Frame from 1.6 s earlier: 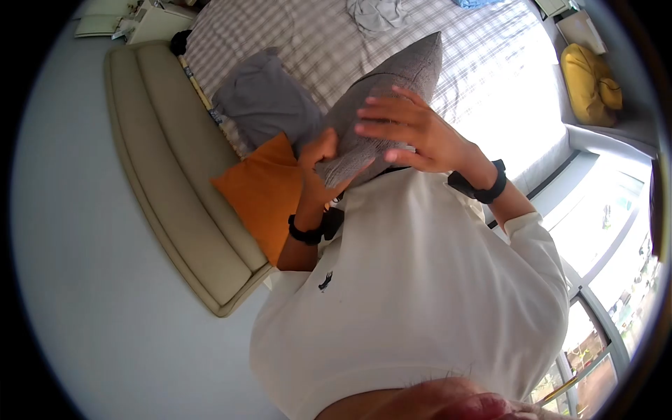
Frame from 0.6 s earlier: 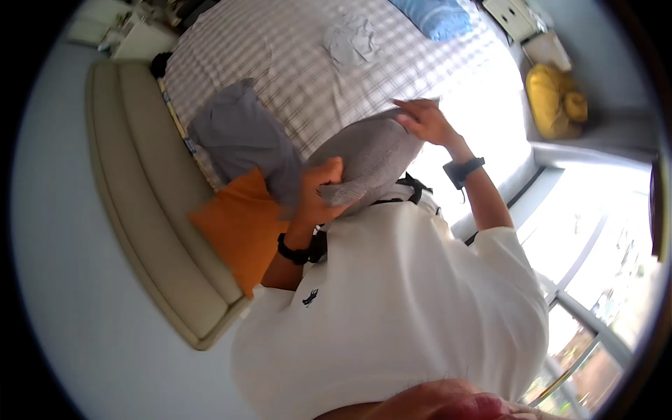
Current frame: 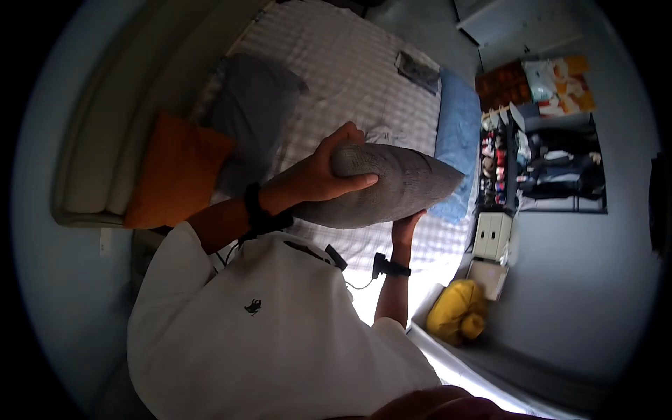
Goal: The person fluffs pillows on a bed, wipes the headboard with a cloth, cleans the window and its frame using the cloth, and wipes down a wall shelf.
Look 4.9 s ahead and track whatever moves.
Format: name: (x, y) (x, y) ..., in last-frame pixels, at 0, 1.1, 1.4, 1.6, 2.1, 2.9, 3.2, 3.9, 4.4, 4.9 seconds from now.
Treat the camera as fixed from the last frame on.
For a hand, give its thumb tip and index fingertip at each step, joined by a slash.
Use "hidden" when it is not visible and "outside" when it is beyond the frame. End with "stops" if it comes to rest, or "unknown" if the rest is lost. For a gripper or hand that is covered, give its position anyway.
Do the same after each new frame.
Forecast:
grey textured cushion: (380, 186) (321, 191) (331, 194) (332, 186) (345, 196) (366, 153) (352, 143) (353, 186) (371, 188) (366, 188)
left hand: (368, 183)/(364, 155) (336, 216)/(315, 204) (305, 241)/(272, 227) (276, 216)/(254, 193) (301, 181)/(279, 150) (323, 150)/(342, 184) (323, 128)/(341, 151) (327, 148)/(343, 162) (328, 163)/(342, 174) (339, 167)/(344, 176)
right hand: (424, 208)/(414, 192) (413, 174)/(418, 166) (352, 215)/(359, 187) (368, 202)/(376, 171) (320, 207)/(334, 196) (367, 245)/(380, 251) (379, 233)/(383, 234) (407, 237)/(409, 239) (429, 230)/(438, 225) (398, 258)/(412, 219)

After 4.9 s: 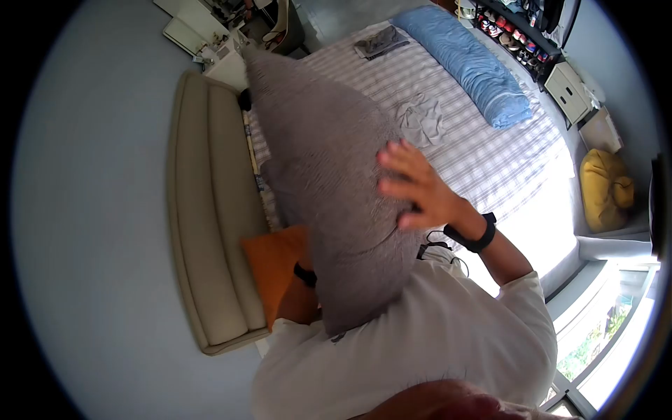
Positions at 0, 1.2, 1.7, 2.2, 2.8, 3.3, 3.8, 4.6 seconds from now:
grey textured cushion: (334, 189) (425, 170) (448, 187) (474, 182) (366, 182) (394, 202) (358, 196) (330, 231)
left hand: (309, 193)/(336, 189) (361, 237)/(343, 223) (401, 249)/(388, 230) (430, 263)/(404, 247) (338, 199)/(371, 187) (341, 223)/(366, 210) (281, 243)/(310, 224) (262, 272)/(280, 259)
right hand: (400, 215)/(379, 176) (439, 129)/(402, 103) (467, 116)/(428, 101) (461, 132)/(434, 131) (399, 237)/(365, 221) (383, 163)/(373, 158) (384, 276)/(375, 223) (297, 284)/(312, 276)

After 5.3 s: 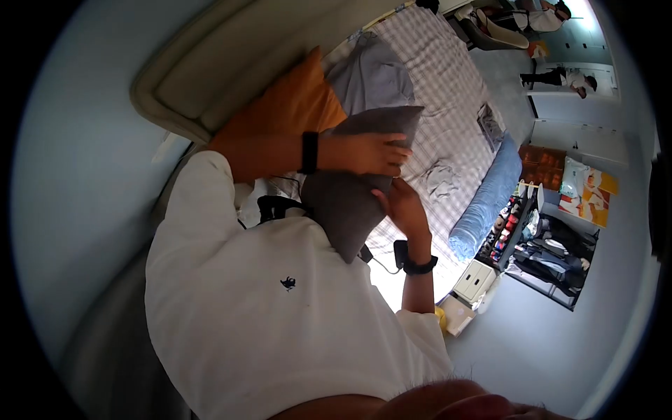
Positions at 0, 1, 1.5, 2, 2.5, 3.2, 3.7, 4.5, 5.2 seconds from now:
grey textured cushion: (359, 178) (352, 35) (361, 41) stops
orange cushion: (289, 110) (289, 110) (289, 110) (290, 115) (358, 148) (429, 161) (446, 191) (460, 198) (415, 237)
left hand: (381, 169)/(404, 174) (364, 23)/(359, 16) (344, 44)/(344, 30) (285, 112)/(276, 99) (346, 178)/(356, 163) (395, 204)/(399, 200) (404, 202)/(397, 199) (415, 214)/(420, 204) (363, 289)/(346, 259)
right hand: (376, 192)/(383, 188) (410, 215)/(409, 209) (402, 206)/(400, 203) (380, 189)/(378, 186) (360, 182)/(371, 166) (441, 197)/(433, 187) (460, 216)/(466, 209) (470, 272)/(471, 259) (456, 282)/(451, 269)

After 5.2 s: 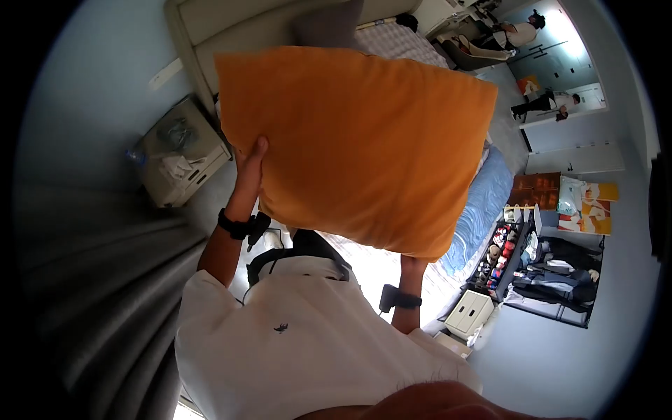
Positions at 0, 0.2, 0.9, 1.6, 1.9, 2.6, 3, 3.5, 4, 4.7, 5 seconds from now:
orange cushion: (357, 147) (336, 144) (267, 218) (292, 269) (339, 256) (341, 243) (390, 234) (411, 234) (433, 224) (395, 226) (383, 257)
left hand: (261, 138)/(255, 118) (235, 167)/(228, 141) (273, 245)/(260, 253) (296, 283)/(292, 284) (216, 229)/(194, 211) (285, 210)/(278, 184) (297, 222)/(303, 213) (386, 242)/(384, 211) (366, 306)/(395, 271) (347, 321)/(334, 289) (313, 260)/(298, 221)
right hand: (431, 236)/(423, 224) (458, 228)/(434, 208) (335, 203)/(340, 168) (339, 265)/(353, 222) (379, 263)/(399, 237) (392, 255)/(395, 234) (442, 236)/(432, 215) (464, 228)/(459, 207) (493, 220)/(494, 212) (499, 217)/(487, 247) (502, 226)/(488, 276)

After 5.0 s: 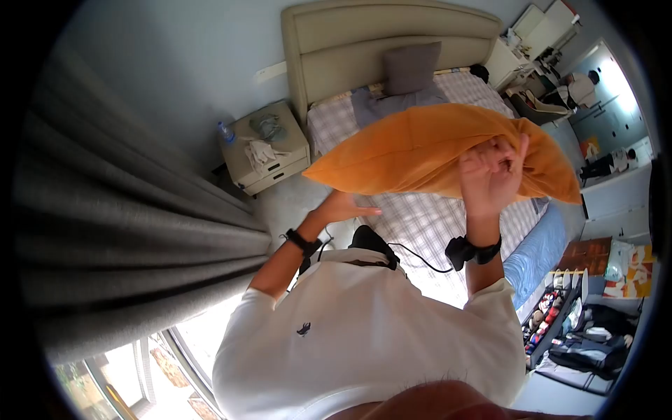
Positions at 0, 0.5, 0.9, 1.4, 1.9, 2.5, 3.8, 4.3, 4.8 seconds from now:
orange cushion: (436, 153) (450, 169) (409, 173) (388, 155) (390, 156) (360, 103) (349, 93) stops
left hand: (376, 206)/(372, 169) (380, 189)/(378, 166) (364, 160)/(367, 141) (382, 154)/(383, 141) (376, 118)/(381, 106) (323, 67)/(318, 65) (289, 12)/(290, 11) (273, 81)/(270, 82) (269, 151)/(266, 154)
right hand: (522, 139)/(515, 161) (557, 160)/(543, 186) (488, 155)/(485, 155) (454, 113)/(442, 111) (414, 127)/(400, 147) (377, 60)/(375, 63) (302, 10)/(301, 4) (303, 10)/(301, 5) (307, 13)/(305, 6)

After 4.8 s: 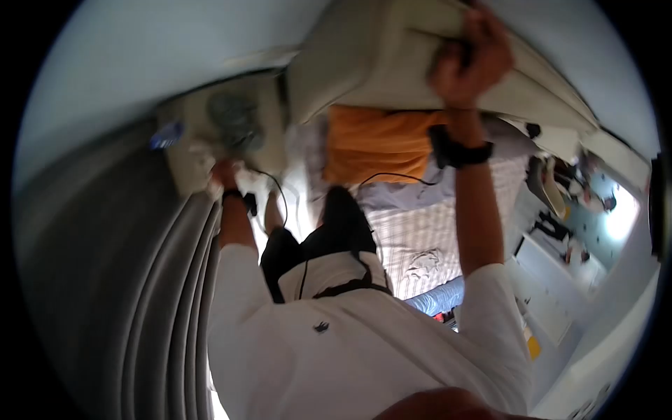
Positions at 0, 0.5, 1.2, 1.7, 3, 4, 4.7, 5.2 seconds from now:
off-white cloth: (208, 168) (276, 184) (496, 229) (553, 132) (526, 114) (388, 137) (516, 108) (480, 157)
left hand: (230, 164)/(227, 166) (268, 198)/(268, 202) (482, 201)/(497, 185) (463, 7)/outside outside (448, 2)/outside (385, 51)/outside (374, 51)/outside
right hand: (445, 42)/(463, 13) (440, 63)/(464, 32) (521, 209)/(525, 171) (563, 114)/(565, 109) (510, 93)/(513, 87) (407, 105)/(396, 85) (512, 80)/(513, 77) (492, 139)/(498, 109)

